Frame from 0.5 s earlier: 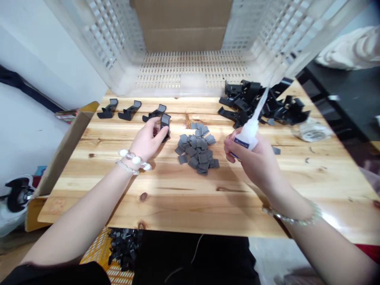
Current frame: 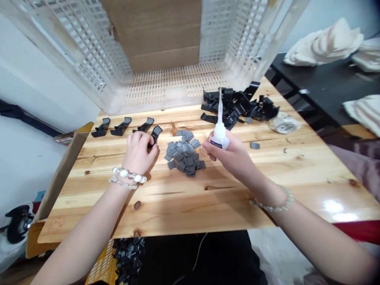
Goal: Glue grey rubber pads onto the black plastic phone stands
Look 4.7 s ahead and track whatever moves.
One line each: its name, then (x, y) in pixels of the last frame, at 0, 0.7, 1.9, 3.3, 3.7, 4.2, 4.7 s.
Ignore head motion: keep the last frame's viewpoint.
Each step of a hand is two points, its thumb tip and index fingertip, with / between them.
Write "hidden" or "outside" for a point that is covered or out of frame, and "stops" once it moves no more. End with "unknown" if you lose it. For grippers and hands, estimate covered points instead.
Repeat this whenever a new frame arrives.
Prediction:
white glue bottle with long nozzle: (220, 136) (212, 140) (215, 136) (209, 144) (204, 156) stops
black phone stand with grey pad: (154, 136) (160, 131) (158, 120) stops
black plastic phone stand: (209, 118) (209, 118) (210, 117) (171, 175) (174, 167) (177, 175) (175, 175)
grey rubber pad: hidden hidden hidden (190, 157) (183, 170) hidden hidden
left hand: (155, 145)/(154, 145) (159, 137)/(161, 128) (207, 123)/(204, 121) (175, 158)/(182, 167) (184, 172)/(186, 171) (179, 178)/(183, 171) (179, 178)/(182, 170)
right hand: (203, 143)/(210, 144) (202, 146)/(204, 144) (206, 144)/(208, 142) (192, 157)/(200, 151) (186, 168)/(192, 160) stops

